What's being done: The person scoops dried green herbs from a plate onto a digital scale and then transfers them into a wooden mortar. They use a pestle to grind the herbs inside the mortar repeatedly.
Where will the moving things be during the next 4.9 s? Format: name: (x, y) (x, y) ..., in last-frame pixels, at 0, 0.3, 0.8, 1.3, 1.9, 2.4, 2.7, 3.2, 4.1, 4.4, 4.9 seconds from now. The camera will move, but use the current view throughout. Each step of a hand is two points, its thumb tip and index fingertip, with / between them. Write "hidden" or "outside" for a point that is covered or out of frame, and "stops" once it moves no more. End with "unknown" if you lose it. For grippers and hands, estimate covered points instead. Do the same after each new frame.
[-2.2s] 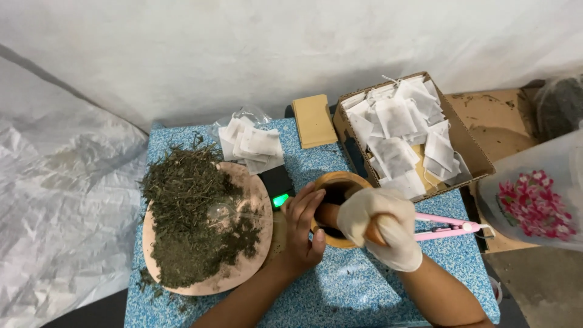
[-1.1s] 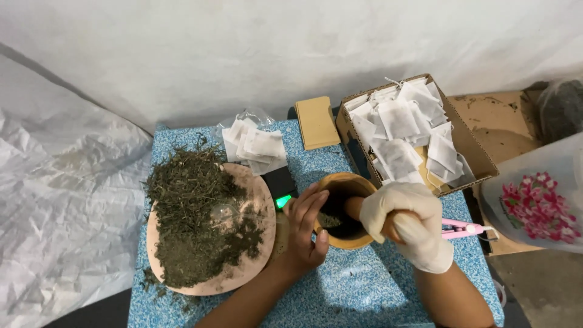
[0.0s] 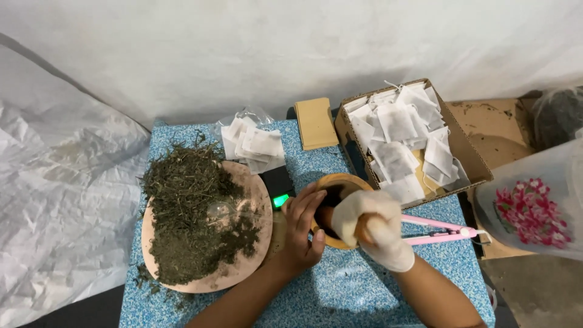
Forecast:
wooden pestle: (346, 223) (351, 214) (363, 208) (363, 209) (362, 220) (358, 225) (357, 214) (369, 206) (363, 202) (362, 203) (361, 208)
right hand: (365, 225)/(354, 241) (367, 221)/(349, 238) (375, 208)/(362, 215) (377, 210)/(362, 218) (381, 197)/(367, 219) (375, 226)/(366, 241) (375, 212)/(361, 226) (402, 198)/(369, 209) (372, 206)/(371, 203) (377, 197)/(372, 201) (382, 197)/(366, 212)

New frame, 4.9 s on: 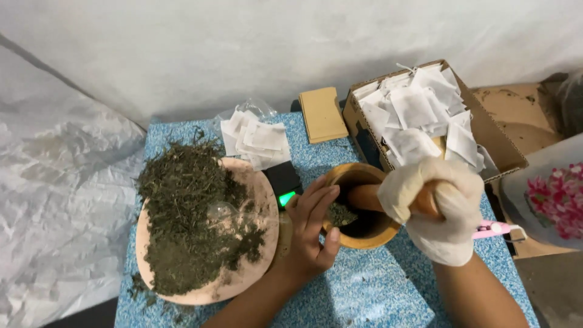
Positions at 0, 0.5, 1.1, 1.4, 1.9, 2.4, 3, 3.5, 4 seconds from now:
wooden pestle: (394, 200) (379, 205) (373, 213) (371, 212) (368, 220) (379, 220) (390, 214) (378, 212) (369, 226)
right hand: (423, 185)/(401, 205) (395, 205)/(381, 210) (391, 183)/(391, 203) (388, 187)/(385, 209) (388, 211)/(374, 222) (389, 204)/(388, 221) (403, 199)/(386, 217) (374, 206)/(378, 219) (371, 226)/(388, 240)

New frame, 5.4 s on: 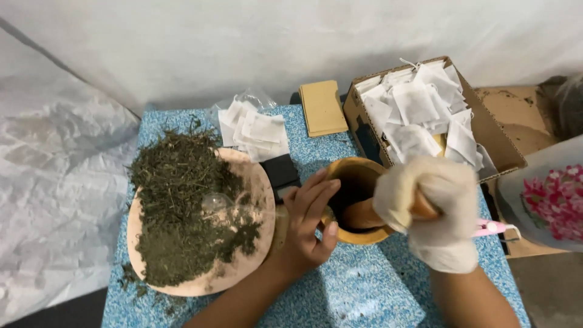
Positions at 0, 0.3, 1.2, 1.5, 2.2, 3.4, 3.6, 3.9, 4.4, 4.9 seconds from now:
wooden pestle: (390, 210) (401, 198) (368, 205) (380, 198) (401, 202) (381, 208) (383, 200) (391, 201) (397, 195) (398, 201)
left hand: (334, 220)/(337, 184) (334, 220)/(337, 185) (334, 220)/(336, 187) (333, 220)/(336, 187) (336, 221)/(338, 187) (332, 221)/(335, 188) (333, 220)/(335, 188) (336, 221)/(342, 198) (326, 217)/(336, 217) (328, 218)/(337, 217)
right hand: (402, 221)/(402, 214) (401, 198)/(404, 197) (370, 215)/(384, 221) (394, 191)/(392, 205) (418, 185)/(414, 204) (389, 215)/(396, 226) (384, 209)/(394, 214) (413, 196)/(405, 213) (401, 189)/(405, 194) (399, 209)/(406, 201)

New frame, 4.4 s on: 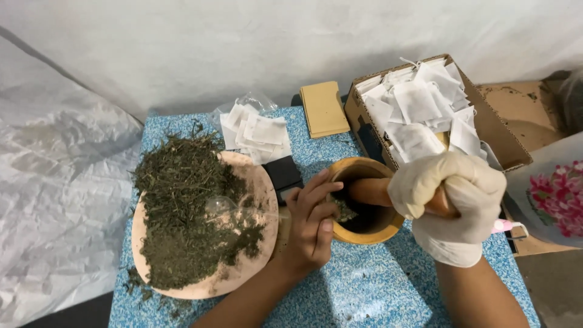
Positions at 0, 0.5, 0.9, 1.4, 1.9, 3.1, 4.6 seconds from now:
wooden pestle: (403, 196) (404, 202) (387, 213) (389, 215) (384, 218) (392, 198) (392, 211)
right hand: (407, 189)/(411, 195) (405, 209)/(412, 201) (399, 209)/(395, 224) (412, 204)/(404, 228) (394, 225)/(390, 238) (397, 200)/(402, 201) (410, 188)/(416, 224)

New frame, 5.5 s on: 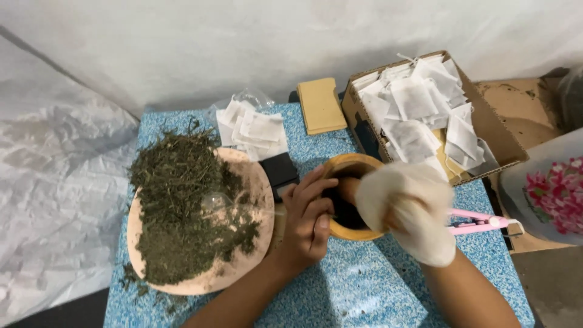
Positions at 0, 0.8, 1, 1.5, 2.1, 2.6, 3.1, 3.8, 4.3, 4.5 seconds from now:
wooden pestle: (373, 201) (391, 194) (400, 196) (398, 215) (384, 209) (377, 202) (405, 191) (382, 188) (378, 194) (373, 200)
right hand: (378, 198)/(368, 219) (417, 172)/(393, 195) (429, 182)/(412, 205) (437, 201)/(415, 232) (393, 223)/(398, 220) (407, 212)/(372, 223) (401, 204)/(414, 195) (403, 194)/(414, 209) (377, 206)/(398, 209) (392, 198)/(375, 219)

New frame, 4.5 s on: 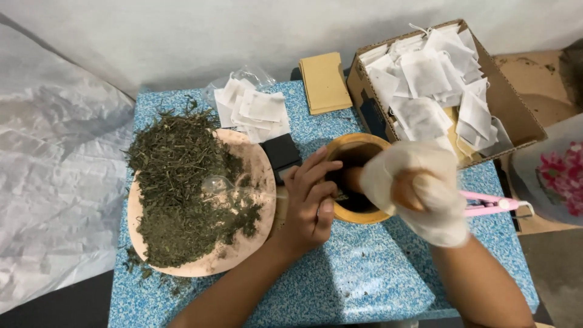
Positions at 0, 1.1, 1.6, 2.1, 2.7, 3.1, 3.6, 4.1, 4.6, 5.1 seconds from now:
wooden pestle: (383, 184) (371, 193) (388, 183) (402, 180) (377, 197) (380, 195) (384, 188) (388, 174) (395, 170) (380, 181)
left hand: (328, 200)/(339, 196) (330, 197)/(336, 193) (335, 196)/(340, 193) (334, 196)/(341, 194) (335, 198)/(338, 189) (376, 220)/(332, 181) (384, 209)/(320, 151) (378, 211)/(321, 153) (374, 214)/(322, 156) (375, 216)/(324, 157)
right hand: (404, 182)/(384, 204) (387, 214)/(380, 186) (415, 202)/(394, 207) (405, 170)/(423, 187) (397, 207)/(379, 219) (390, 201)/(400, 205) (388, 189)/(377, 187) (402, 157)/(385, 167) (407, 161)/(394, 169) (406, 164)/(381, 183)

